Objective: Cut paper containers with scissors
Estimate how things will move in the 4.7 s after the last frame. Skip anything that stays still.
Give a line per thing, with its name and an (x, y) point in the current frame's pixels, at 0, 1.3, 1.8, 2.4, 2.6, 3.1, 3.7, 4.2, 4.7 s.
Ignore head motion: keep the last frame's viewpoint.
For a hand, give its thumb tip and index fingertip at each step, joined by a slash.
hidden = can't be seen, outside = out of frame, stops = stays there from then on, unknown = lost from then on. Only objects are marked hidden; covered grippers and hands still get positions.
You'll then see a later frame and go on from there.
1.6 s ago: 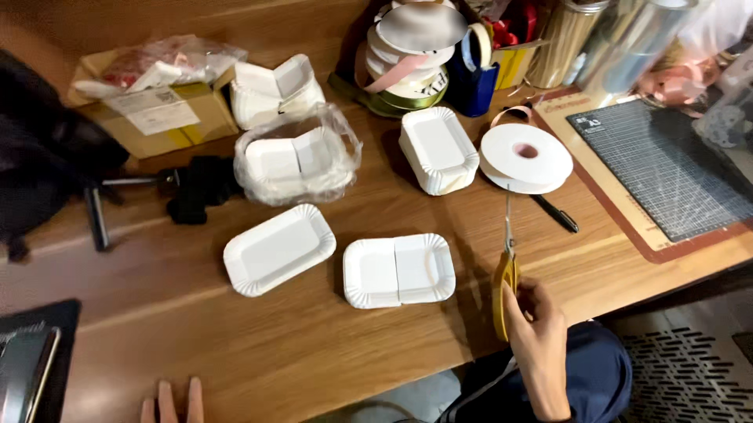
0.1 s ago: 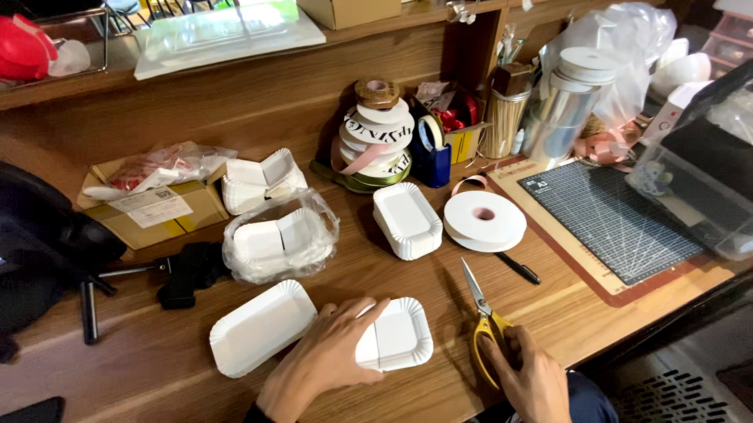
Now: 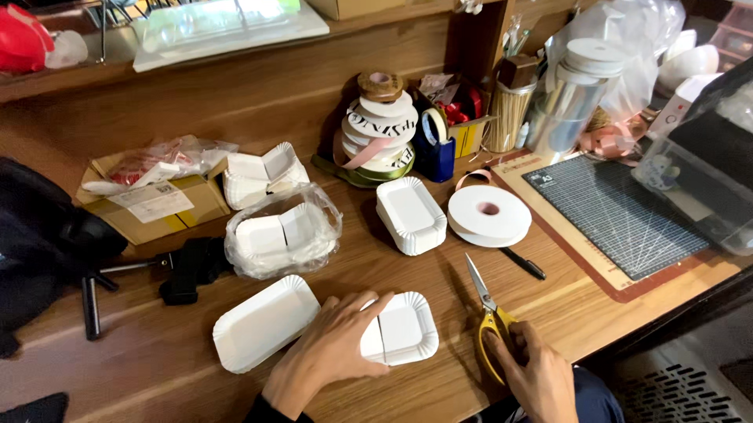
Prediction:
yellow-handled scissors: (491, 314) (488, 315) (483, 336) (488, 340) (495, 334) (484, 333) (422, 407) (405, 397) (405, 391)
white paper tray: (266, 322) (265, 318) (264, 318) (247, 308) (316, 277) (388, 350) (339, 288) (374, 316) (370, 315)
left hand: (384, 376)/(392, 291) (254, 361)/(220, 309) (252, 361)/(212, 317) (233, 344)/(193, 304) (302, 326)/(259, 253) (356, 391)/(313, 326) (312, 327)/(310, 316) (342, 345)/(343, 330) (337, 342)/(344, 331)
right hand: (488, 340)/(511, 344) (486, 336)/(505, 345) (487, 351)/(478, 386) (492, 361)/(479, 381) (471, 355)/(466, 356) (434, 348)/(448, 355) outside/(420, 409) outside outside

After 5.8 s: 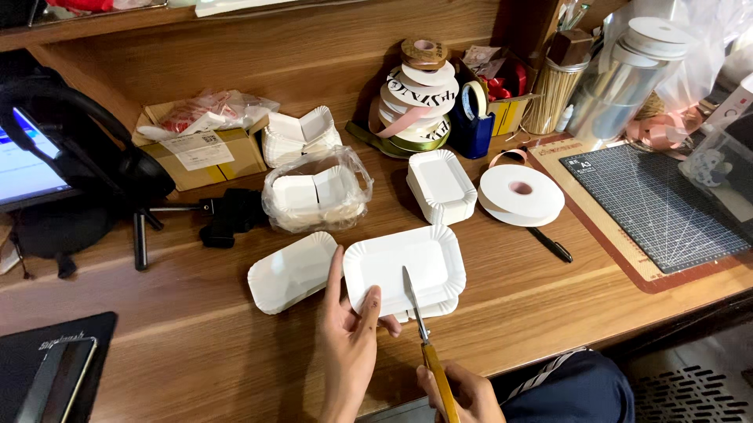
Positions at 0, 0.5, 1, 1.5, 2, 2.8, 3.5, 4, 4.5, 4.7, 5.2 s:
yellow-handled scissors: (428, 349) (428, 350) (431, 343) (432, 339) (429, 335) (425, 331) (499, 280) (496, 280) (477, 275) (483, 275) (501, 273)
white paper tray: (404, 271) (402, 273) (410, 275) (414, 279) (414, 283) (405, 291) (402, 295) (406, 287) stops
left hand: (377, 292)/(338, 251) (384, 300)/(339, 252) (391, 306)/(345, 257) (394, 309)/(350, 259) (393, 311)/(351, 262) (388, 315)/(348, 270) (396, 317)/(331, 273) (388, 325)/(346, 286) (381, 323)/(352, 286) (378, 320)/(352, 286) (376, 324)/(352, 293)
right hand: (421, 371)/(424, 388) (421, 371)/(422, 385) (422, 363)/(426, 380) (423, 355)/(427, 378) (420, 351)/(422, 371) (413, 338)/(421, 375) (474, 297)/(488, 310) (469, 290)/(483, 301) (458, 290)/(474, 306) (465, 290)/(470, 298) (482, 287)/(479, 296)

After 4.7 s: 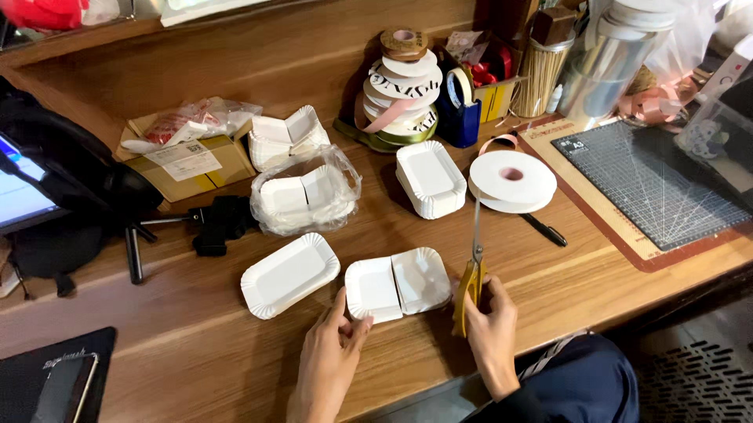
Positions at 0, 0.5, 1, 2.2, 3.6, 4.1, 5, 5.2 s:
yellow-handled scissors: (474, 268) (492, 264) (489, 265) stops
left hand: (371, 320)/(345, 287) (369, 325)/(345, 295) (418, 345)/(399, 311) (431, 342)/(403, 306) (428, 338)/(404, 303) (428, 338)/(404, 303) (321, 295)/(308, 270) (300, 301)/(272, 259)
right hand: (457, 284)/(463, 291) (473, 280)/(472, 289) (470, 279)/(467, 291) (472, 280)/(463, 291) stops

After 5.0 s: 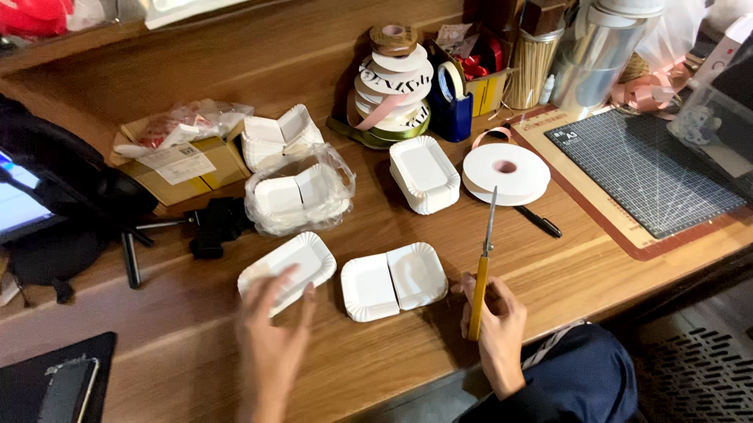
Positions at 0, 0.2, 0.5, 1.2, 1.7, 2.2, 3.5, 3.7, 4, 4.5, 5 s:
yellow-handled scissors: (484, 263) (480, 264) (478, 264) (478, 264) (478, 264) (481, 264) (435, 338) (420, 337) (419, 331) stops
white paper tray: (289, 268) (289, 272) (285, 271) (282, 274) (282, 274) (279, 268) (361, 226) (385, 233) (391, 245) (388, 249) (393, 251)
left hand: (314, 293)/(300, 268) (295, 300)/(265, 259) (286, 300)/(257, 254) (283, 299)/(244, 247) (287, 301)/(249, 248) (286, 296)/(247, 243) (338, 259)/(321, 231) (357, 264)/(343, 237) (363, 274)/(354, 254) stops
right hand: (467, 277)/(458, 288) (466, 279)/(457, 292) (463, 280)/(454, 293) (462, 280)/(453, 294) (461, 279)/(452, 294) (465, 279)/(454, 294) (436, 367)/(421, 344) (415, 372)/(411, 350) (416, 364)/(400, 347) (412, 352)/(396, 349) (412, 350)/(401, 354)

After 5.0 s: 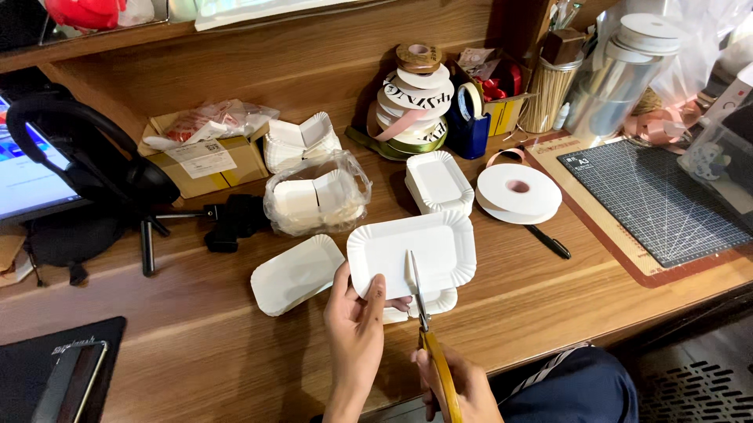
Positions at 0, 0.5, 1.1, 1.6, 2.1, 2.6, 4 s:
white paper tray: (411, 255) (411, 255) (406, 258) (411, 260) (409, 262) (413, 266) (417, 272)
left hand: (382, 280)/(374, 260) (382, 283)/(352, 245) (388, 287)/(339, 241) (391, 292)/(341, 243) (390, 293)/(341, 246) (395, 296)/(344, 246) (396, 302)/(349, 252)
right hand: (420, 355)/(408, 360) (419, 355)/(420, 377) (416, 356)/(421, 378) (416, 351)/(423, 375) (416, 352)/(423, 373) (417, 345)/(423, 366) (417, 346)/(404, 336)

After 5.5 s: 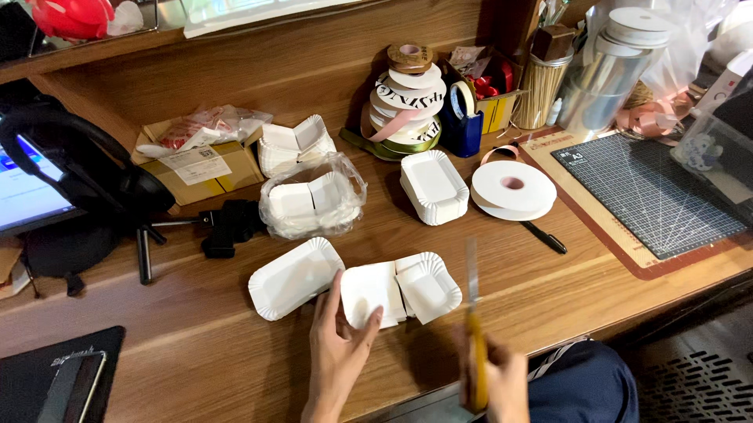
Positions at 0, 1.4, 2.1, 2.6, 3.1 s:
yellow-handled scissors: (473, 323) (475, 269) stops
left hand: (380, 315)/(336, 272) (384, 325)/(350, 287) (348, 312)/(325, 283) (297, 297)/(271, 255) (313, 297)/(304, 247)
right hand: (460, 332)/(459, 357) (452, 286)/(461, 290) (457, 288)/(463, 293) (460, 288)/(461, 296) (457, 286)/(456, 296)

